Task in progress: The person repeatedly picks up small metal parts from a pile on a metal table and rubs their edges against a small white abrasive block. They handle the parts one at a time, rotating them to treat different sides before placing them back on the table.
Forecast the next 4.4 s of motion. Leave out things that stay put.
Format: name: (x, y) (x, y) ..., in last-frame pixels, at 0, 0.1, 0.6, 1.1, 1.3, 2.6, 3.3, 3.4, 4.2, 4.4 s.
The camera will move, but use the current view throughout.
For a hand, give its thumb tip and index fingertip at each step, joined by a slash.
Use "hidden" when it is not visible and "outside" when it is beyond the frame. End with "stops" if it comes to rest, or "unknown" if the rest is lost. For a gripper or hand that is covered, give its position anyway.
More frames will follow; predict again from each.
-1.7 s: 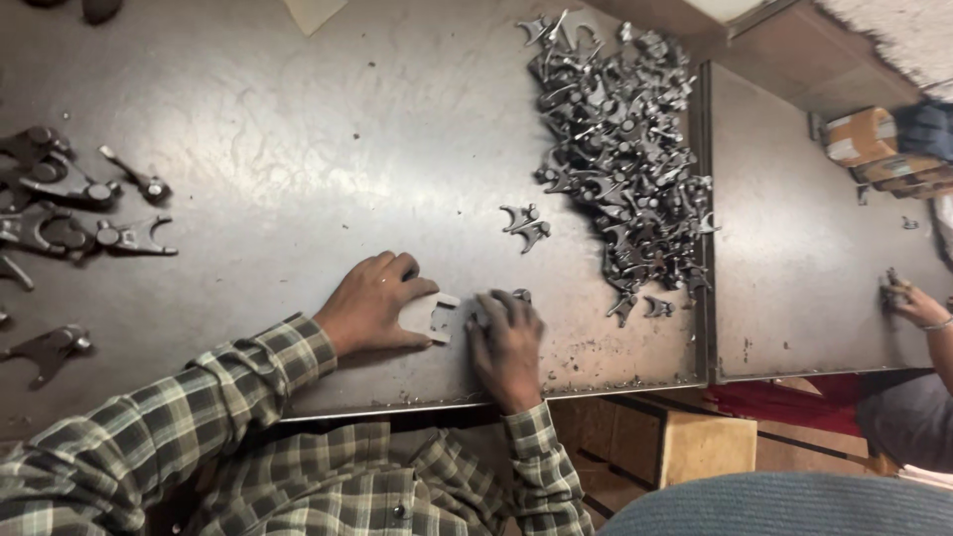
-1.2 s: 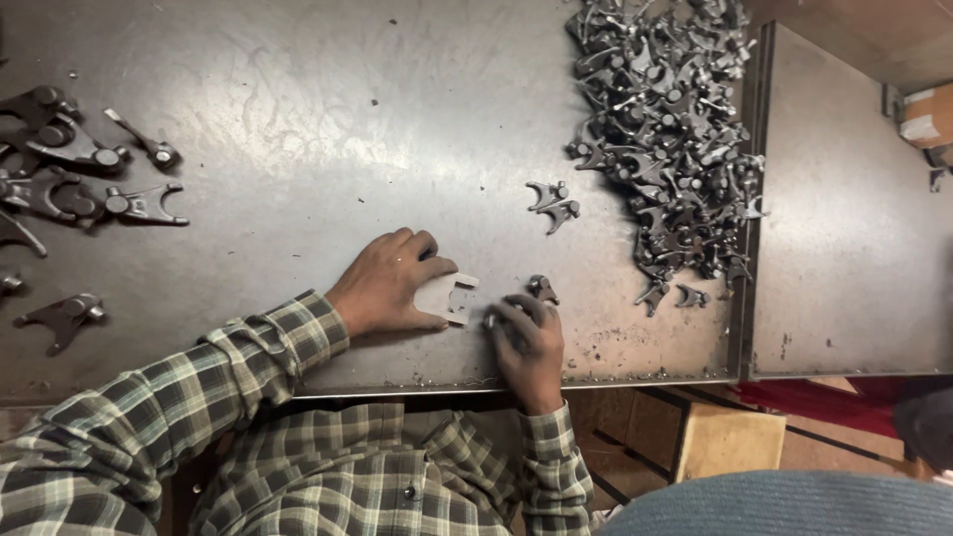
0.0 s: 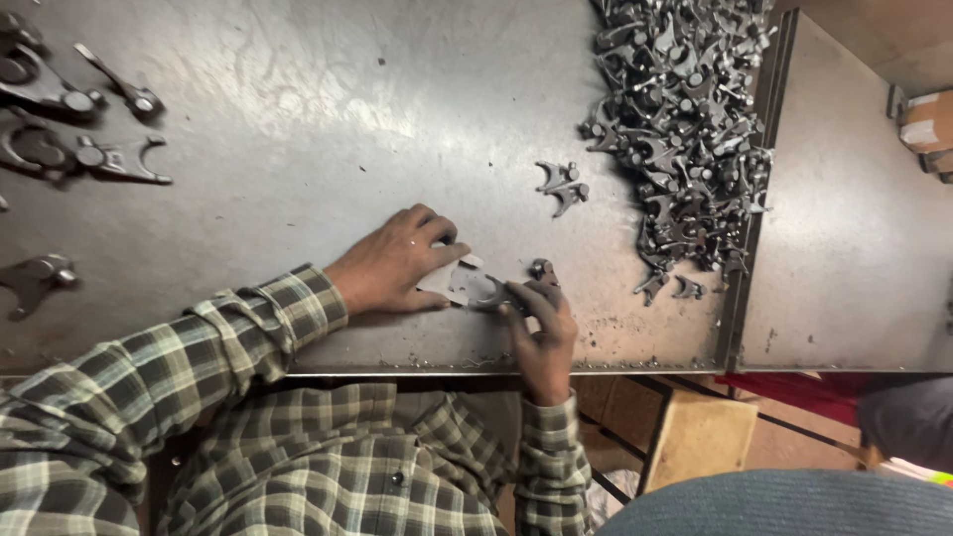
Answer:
small metal fork: (485, 293) (519, 323) (870, 243) stops
small metal fork: (542, 272) (542, 272) (541, 273) (516, 297) (487, 288) (909, 260) (909, 260) (909, 260) hidden hidden
small metal fork: (569, 197) (569, 197) (569, 197) (569, 197) (569, 197) (542, 263) (473, 283) (510, 302) (905, 260) (905, 260)
small metal fork: (555, 177) (555, 177) (555, 177) (555, 177) (555, 177) (555, 177) (555, 177) (555, 177) (548, 218) (520, 266)
right hand: (503, 312)/(511, 288) (535, 336)/(539, 312) (566, 293)/(535, 271) (519, 308)/(530, 285) (496, 304)/(507, 278) (545, 271)/(558, 250) (489, 298)/(497, 274) (523, 315)/(529, 288) (555, 226)/(561, 211) (528, 280)/(533, 261)

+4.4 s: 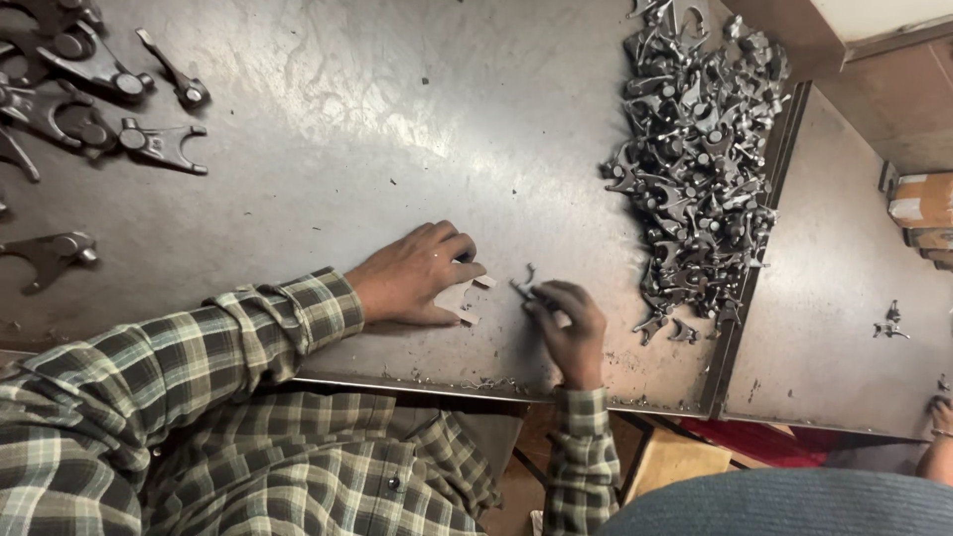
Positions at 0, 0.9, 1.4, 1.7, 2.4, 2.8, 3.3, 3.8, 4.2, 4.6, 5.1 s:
white U-shaped block: (459, 296) (446, 299) (442, 312) (437, 318) (437, 314) (429, 320) (433, 321) (434, 313) (437, 307) stops
pile of metal forks: (697, 171) (697, 171) (697, 171) (696, 143) (683, 160) (668, 181) (654, 188) stops
small metal fork: (529, 290) (658, 373) hidden hidden hidden hidden hidden hidden hidden hidden hidden
small metal fork: hidden hidden hidden hidden hidden (487, 242) (486, 279) (494, 333) (469, 318) stops
left hand: (451, 327)/(473, 274) (440, 327)/(472, 274) (437, 339)/(467, 284) (434, 348)/(461, 294) (429, 341)/(461, 292) (420, 346)/(453, 297) (427, 350)/(452, 297) (429, 343)/(454, 291) (433, 337)/(461, 285) stops
right hand: (531, 303)/(537, 285) (633, 359)/(641, 345) (676, 215)/(706, 189) (709, 93)/(726, 89) (535, 161)/(583, 128) (516, 207)/(579, 165) (478, 290)/(485, 276) (490, 344)/(509, 323) (474, 333)/(490, 314) stops

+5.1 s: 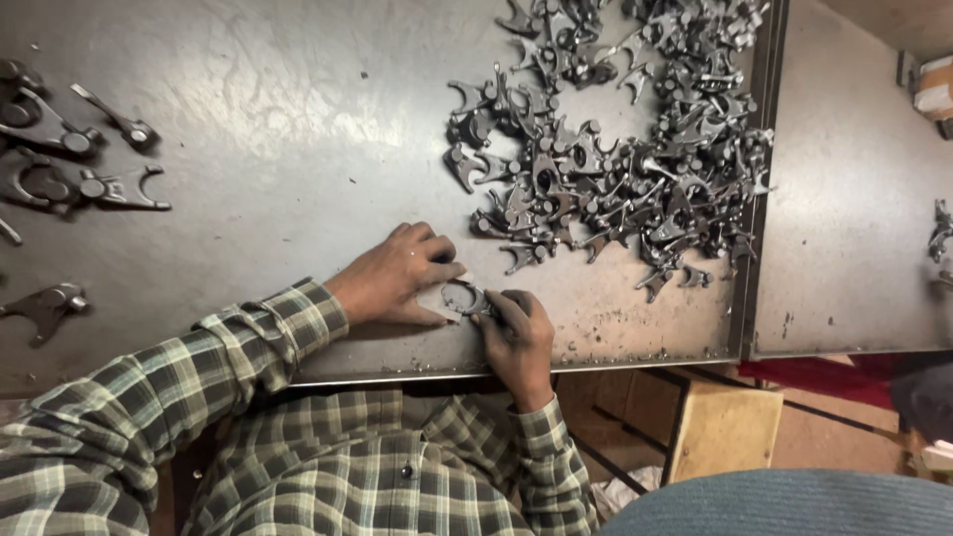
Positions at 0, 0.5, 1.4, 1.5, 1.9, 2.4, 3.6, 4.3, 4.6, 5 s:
small metal fork: (472, 301) (504, 292) (119, 239) stops
small metal fork: hidden hidden (530, 268) (534, 278) (553, 286) (548, 283) (476, 303) (942, 207) stops
small metal fork: hidden hidden (552, 261) (556, 270) (585, 277) (579, 285) (573, 308) (573, 308) (568, 312) (511, 324)
right hand: (477, 313)/(489, 291) (499, 302)/(511, 274) (547, 279)/(557, 262) (551, 288)/(563, 275) (571, 295)/(593, 274) (548, 300)/(562, 278) (485, 314)/(496, 290) (744, 311)/(763, 294) (576, 317)/(574, 299) (516, 338)/(528, 307)

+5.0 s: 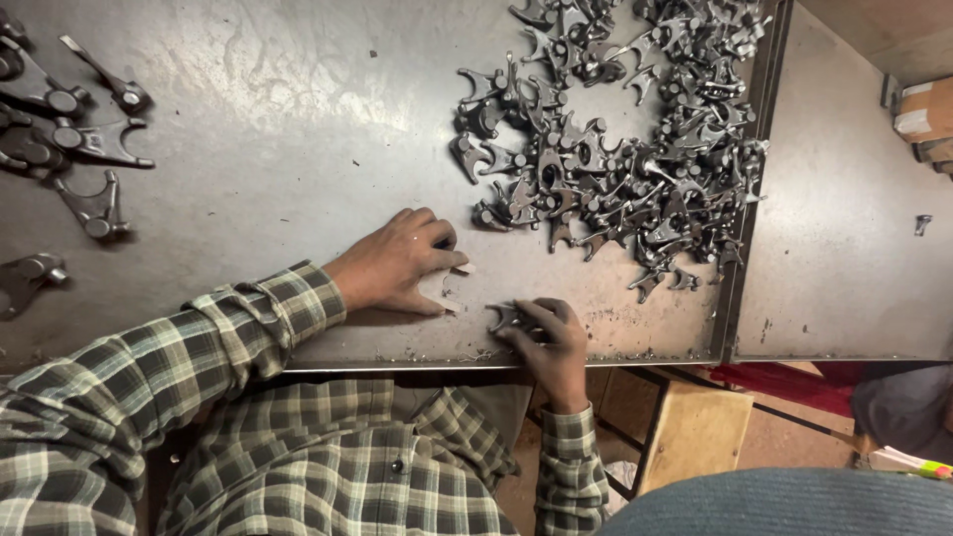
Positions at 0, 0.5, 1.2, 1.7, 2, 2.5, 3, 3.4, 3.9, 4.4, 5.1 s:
small metal fork: (506, 317) (494, 303) (475, 297) (932, 275) (932, 275) (932, 275) (932, 275) (932, 275) (932, 275) (932, 275) hidden
small metal fork: hidden hidden (490, 215) (490, 215) (485, 218) (486, 261) (494, 285) (470, 290) (560, 340) (885, 233) (885, 233)
small metal fork: hidden hidden hidden hidden hidden (546, 288) (548, 293) (549, 296) (549, 296) (547, 301) (469, 291)
right hand: (506, 332)/(520, 302) (500, 318)/(514, 290) (496, 317)/(500, 292) (569, 255)/(584, 241) (503, 212)/(512, 198) (543, 276)/(552, 269) (509, 282)/(503, 262) (482, 306)/(493, 284) (559, 348)/(564, 327) (536, 302)/(548, 298) (478, 312)/(479, 291)

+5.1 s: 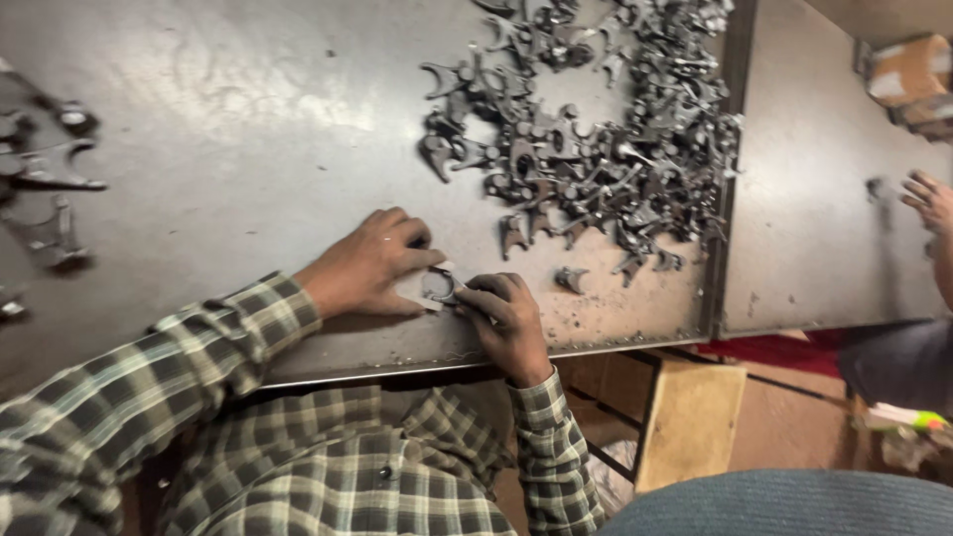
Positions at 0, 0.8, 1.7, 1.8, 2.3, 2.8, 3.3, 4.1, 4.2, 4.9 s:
small metal fork: (447, 289) (880, 214) hidden hidden hidden hidden hidden hidden hidden hidden
small metal fork: (570, 278) (559, 289) (438, 286) (441, 286) (892, 200) (892, 200) (892, 200) (892, 200) (892, 200) hidden
small metal fork: (512, 235) (512, 235) (512, 235) (512, 235) (512, 235) (505, 264) (447, 288) (907, 202) stops
right hand: (462, 308)/(461, 287) (547, 286)/(559, 277) (458, 298)/(458, 278) (462, 303)/(462, 285) (712, 294)/(714, 265) (520, 268)/(519, 242) (459, 304)/(469, 277) (528, 212)/(552, 179) (475, 185)/(497, 148) (539, 275)/(519, 273)

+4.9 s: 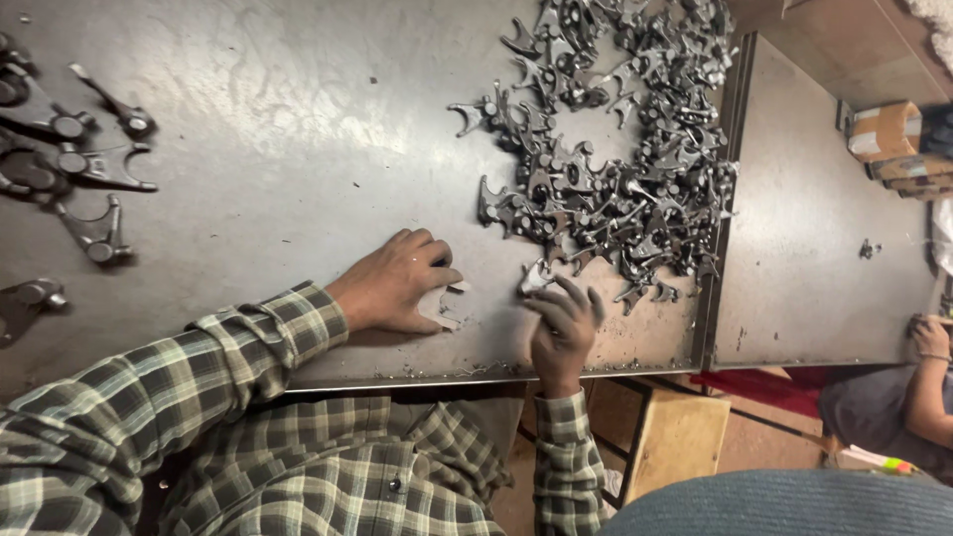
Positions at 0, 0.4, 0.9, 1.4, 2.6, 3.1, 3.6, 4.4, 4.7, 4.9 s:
white U-shaped block: (435, 304) (425, 302) stops
small metal fork: (533, 298) (528, 298) (473, 311) (473, 314) (472, 310) (887, 261) stops
small metal fork: (536, 277) (544, 293) (544, 293) (544, 293) (544, 293) (544, 293) (502, 310) (531, 334) (824, 333) (824, 333)
left hand: (435, 332)/(453, 278) (427, 331)/(448, 277) stops
right hand: (542, 300)/(524, 297) (513, 306)/(527, 294) (470, 328)/(474, 314) (459, 327)/(468, 303) (463, 324)/(473, 300) (600, 325)/(620, 309) (482, 315)/(498, 297) (508, 342)/(509, 324) (645, 320)/(684, 308) (473, 235)/(492, 221)

